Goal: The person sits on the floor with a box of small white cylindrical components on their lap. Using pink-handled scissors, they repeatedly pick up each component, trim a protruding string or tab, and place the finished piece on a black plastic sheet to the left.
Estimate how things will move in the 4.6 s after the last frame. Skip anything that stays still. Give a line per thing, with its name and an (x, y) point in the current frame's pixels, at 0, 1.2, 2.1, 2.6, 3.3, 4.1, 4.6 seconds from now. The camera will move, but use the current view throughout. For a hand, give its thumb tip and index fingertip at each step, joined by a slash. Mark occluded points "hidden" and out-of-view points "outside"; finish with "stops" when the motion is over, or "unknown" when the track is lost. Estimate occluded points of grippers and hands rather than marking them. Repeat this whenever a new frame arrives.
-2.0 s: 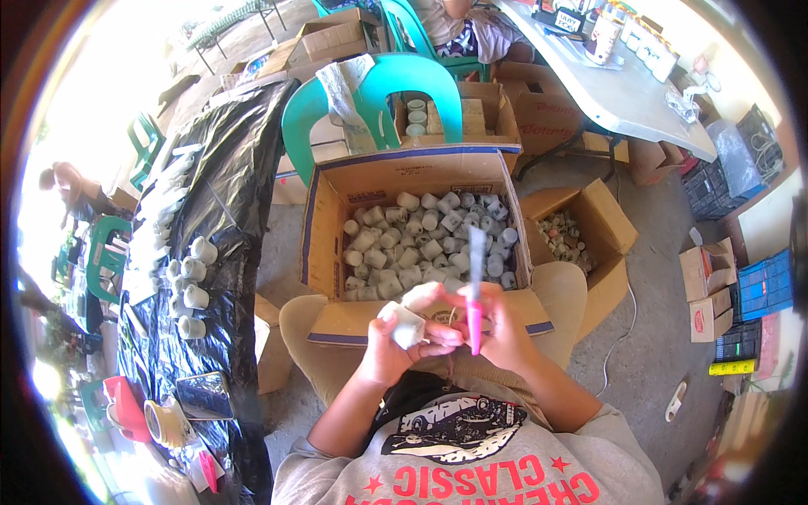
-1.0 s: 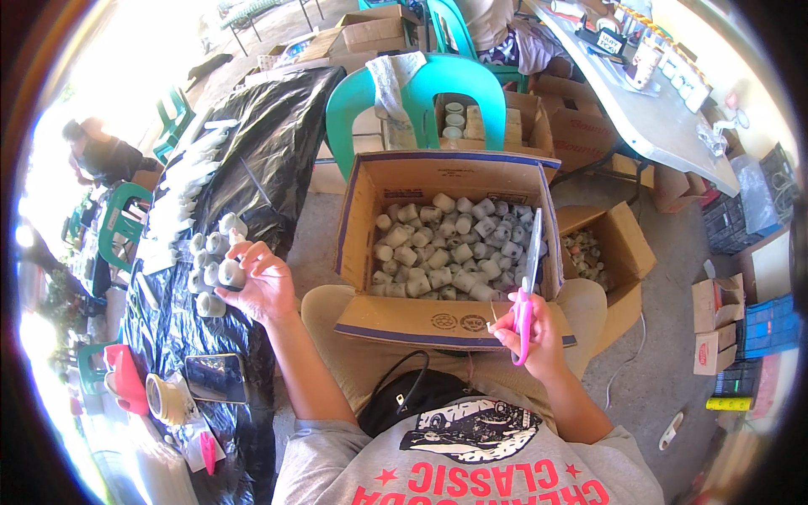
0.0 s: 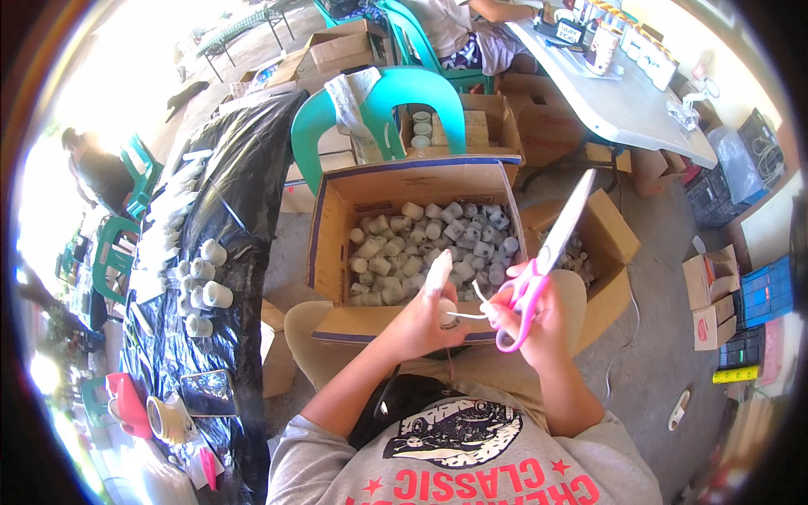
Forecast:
pink-handled scissors: (538, 271) (487, 296) (471, 307) (502, 317) (500, 336) (486, 332) (498, 293)
small white cylinder: (446, 313) (447, 335) (446, 332) (448, 333) (453, 334) (457, 337) (439, 326)
short white string: (472, 313) (463, 339) (463, 335) (462, 333) (465, 335) hidden hidden
left hand: (463, 330)/(455, 264) (453, 347)/(449, 285) (448, 342)/(452, 290) (463, 350)/(443, 284) (463, 349)/(456, 281) (460, 350)/(461, 320) (435, 320)/(434, 271)
right hand: (492, 308)/(511, 270) (464, 342)/(486, 300) (458, 336)/(474, 307) (473, 343)/(492, 308) (463, 347)/(491, 311) (464, 342)/(482, 309) (480, 326)/(485, 299)

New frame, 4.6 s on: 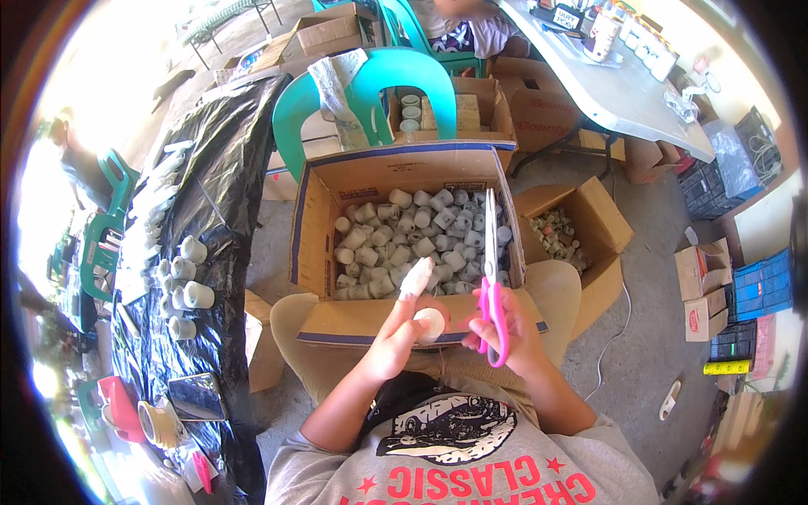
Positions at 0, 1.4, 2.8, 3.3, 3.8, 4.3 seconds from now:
pink-handled scissors: (491, 288) (495, 307) (454, 325) (471, 309) (458, 353) (451, 350)
small white cylinder: (429, 323) (407, 284) (415, 313) (382, 294) (365, 284) (377, 287)
left hand: (425, 318)/(424, 264) (433, 284)/(414, 272) (441, 326)/(432, 314) (374, 275)/(382, 252) (342, 267)/(376, 258) (353, 268)/(393, 263)
right hand: (473, 323)/(477, 294) (517, 306)/(519, 280) (463, 326)/(467, 312) (462, 329)/(455, 288) (477, 367)/(431, 328) (475, 347)/(415, 329)

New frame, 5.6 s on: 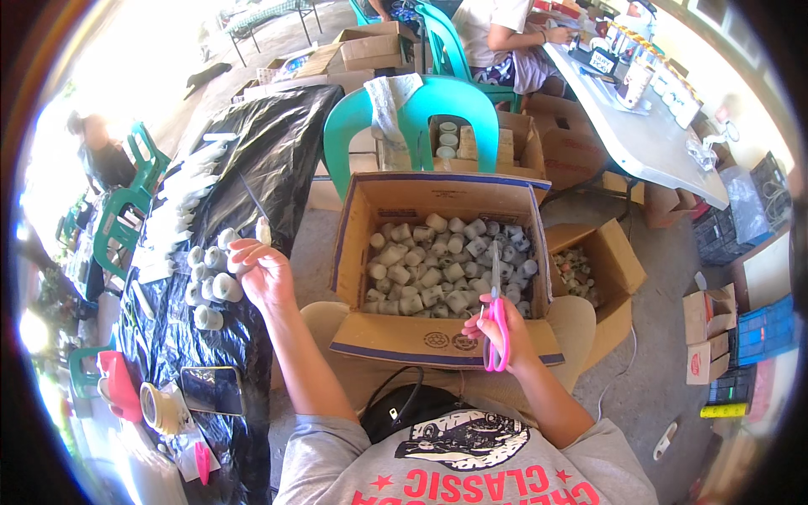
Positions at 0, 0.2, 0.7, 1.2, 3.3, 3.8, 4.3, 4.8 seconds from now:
pink-handled scissors: (496, 309) (503, 306) (508, 308) (531, 299) (497, 385) (488, 379) (501, 379) (493, 377)
small white cylinder: hidden hidden hidden (445, 313) (478, 347) (475, 341) (473, 334) (462, 333)
short white string: (481, 312) (482, 309) (486, 310) (476, 313) hidden hidden (479, 337) (477, 338)
left hand: (233, 249)/(231, 242) (236, 251)/(230, 245) (248, 260)/(274, 229) (456, 323)/(452, 292) (474, 349)/(490, 307) (469, 345)/(485, 323) (478, 341)/(476, 286) (482, 342)/(458, 272)
right hand: (479, 318)/(481, 299) (483, 317)/(489, 299) (487, 317)/(495, 300) (500, 316)/(513, 293) (491, 365)/(497, 353) (488, 361)/(493, 352) (484, 359)/(497, 329) (481, 358)/(483, 330)

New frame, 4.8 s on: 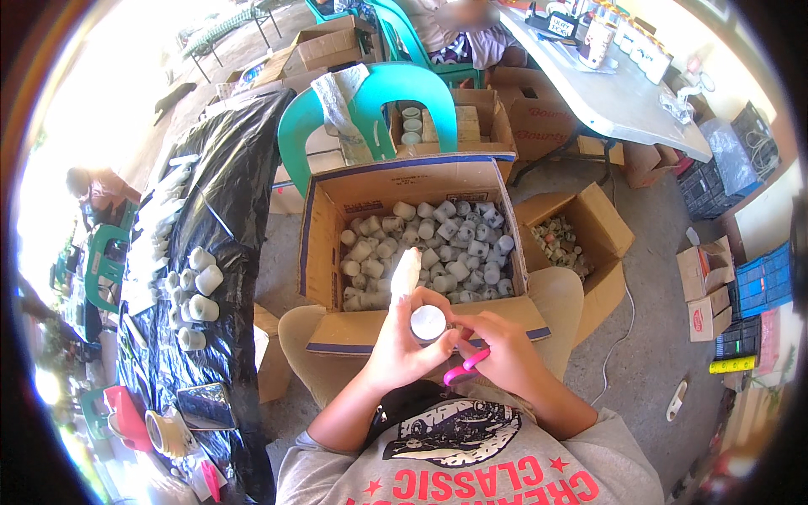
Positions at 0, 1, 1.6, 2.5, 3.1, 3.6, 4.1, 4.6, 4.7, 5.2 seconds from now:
pink-handled scissors: (472, 364) (470, 361) (494, 372) (496, 307) (493, 310) (451, 324) (474, 343) (450, 366) stops
small white cylinder: (428, 323) (413, 326) (403, 312) (417, 314) (426, 330) (424, 331) (382, 308) (377, 308) (379, 308) (386, 311)
short white string: (450, 325) (446, 329) hidden hidden hidden hidden (418, 299) stops
left hand: (451, 330)/(417, 260) (401, 314)/(400, 249) (404, 310)/(398, 260) (441, 315)/(421, 306) (446, 326)/(433, 318) (438, 325)/(425, 296) (364, 289)/(396, 284) (356, 289)/(388, 278) (358, 290)/(389, 279) (365, 292)/(392, 282)
right hand: (458, 345)/(455, 317) (459, 344)/(457, 329) (489, 360)/(485, 365) (509, 330)/(509, 297) (481, 336)/(490, 307) (454, 332)/(460, 316) (476, 330)/(469, 323) (467, 376)/(422, 367) (466, 371)/(423, 365) (462, 363)/(424, 360)

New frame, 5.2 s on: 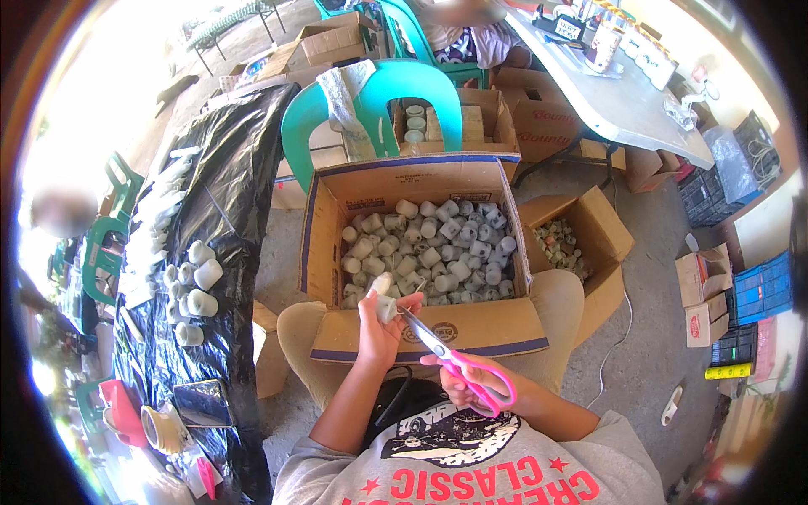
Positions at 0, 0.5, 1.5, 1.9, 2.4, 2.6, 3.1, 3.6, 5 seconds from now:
pink-handled scissors: (454, 361) (493, 362) (456, 346) (461, 344) (462, 330) (467, 343) (483, 354) stops
small white cylinder: (388, 309) (385, 312) (216, 292) stops
small white cylinder: hidden hidden hidden hidden (402, 300) (418, 297) (448, 322) (448, 325) (445, 328)
short white string: (417, 293) (413, 308) (426, 305) (428, 303) (421, 302) (425, 306) (460, 322) (462, 329) hidden
left hand: (366, 290)/(394, 280) (367, 294)/(399, 280) (214, 285)/(211, 276) (203, 288)/(211, 265) (409, 309)/(384, 266) (416, 316)/(404, 275) (456, 334)/(453, 280) (458, 334)/(452, 294) (451, 338)/(456, 296)
right hand: (464, 363)/(425, 360) (477, 336)/(477, 295) (430, 327)/(428, 328) (435, 322)/(433, 320) (445, 295)/(441, 297) (447, 304)/(440, 308) (467, 324)/(466, 311) (469, 341)/(475, 332) (465, 337)/(467, 326)

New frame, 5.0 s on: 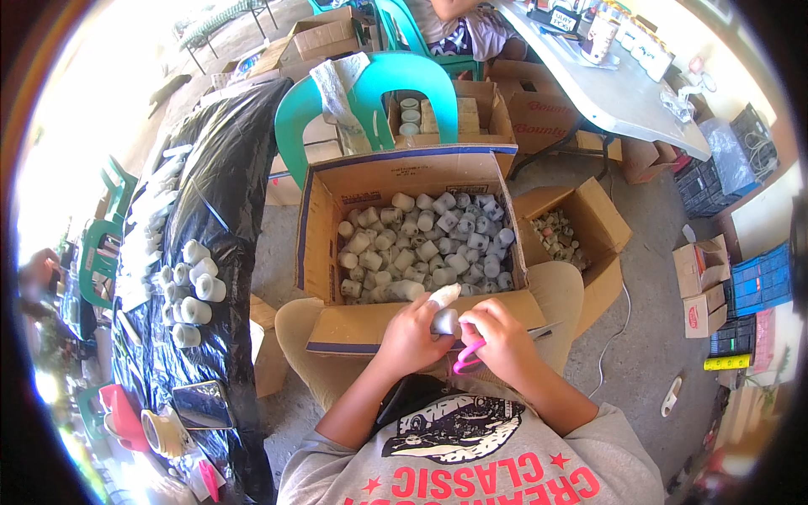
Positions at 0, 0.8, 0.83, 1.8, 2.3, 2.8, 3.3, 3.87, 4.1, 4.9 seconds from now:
pink-handled scissors: (480, 352) (478, 353) (478, 353) (487, 354) (493, 349) (446, 355) (449, 341) (449, 341) (457, 340) (495, 341)
small white cylinder: (444, 322) (446, 325) (446, 325) (447, 326) (424, 317) (423, 338) (420, 343) (420, 341) (420, 341) (383, 318)
left hand: (451, 333)/(455, 290) (445, 340)/(451, 294) (445, 339)/(451, 293) (448, 336)/(455, 286) (423, 327)/(432, 269) (423, 343)/(440, 285) (407, 345)/(441, 281) (402, 333)/(432, 275) (402, 330)/(423, 270) (412, 313)/(392, 277)
right hand: (465, 331)/(467, 320) (463, 333)/(464, 326) (462, 333)/(464, 326) (465, 335)/(462, 321) (466, 334)/(466, 297) (436, 338)/(428, 327) (441, 333)/(440, 329) (442, 336)/(439, 329) (443, 327)/(447, 310) (494, 329)/(468, 309)

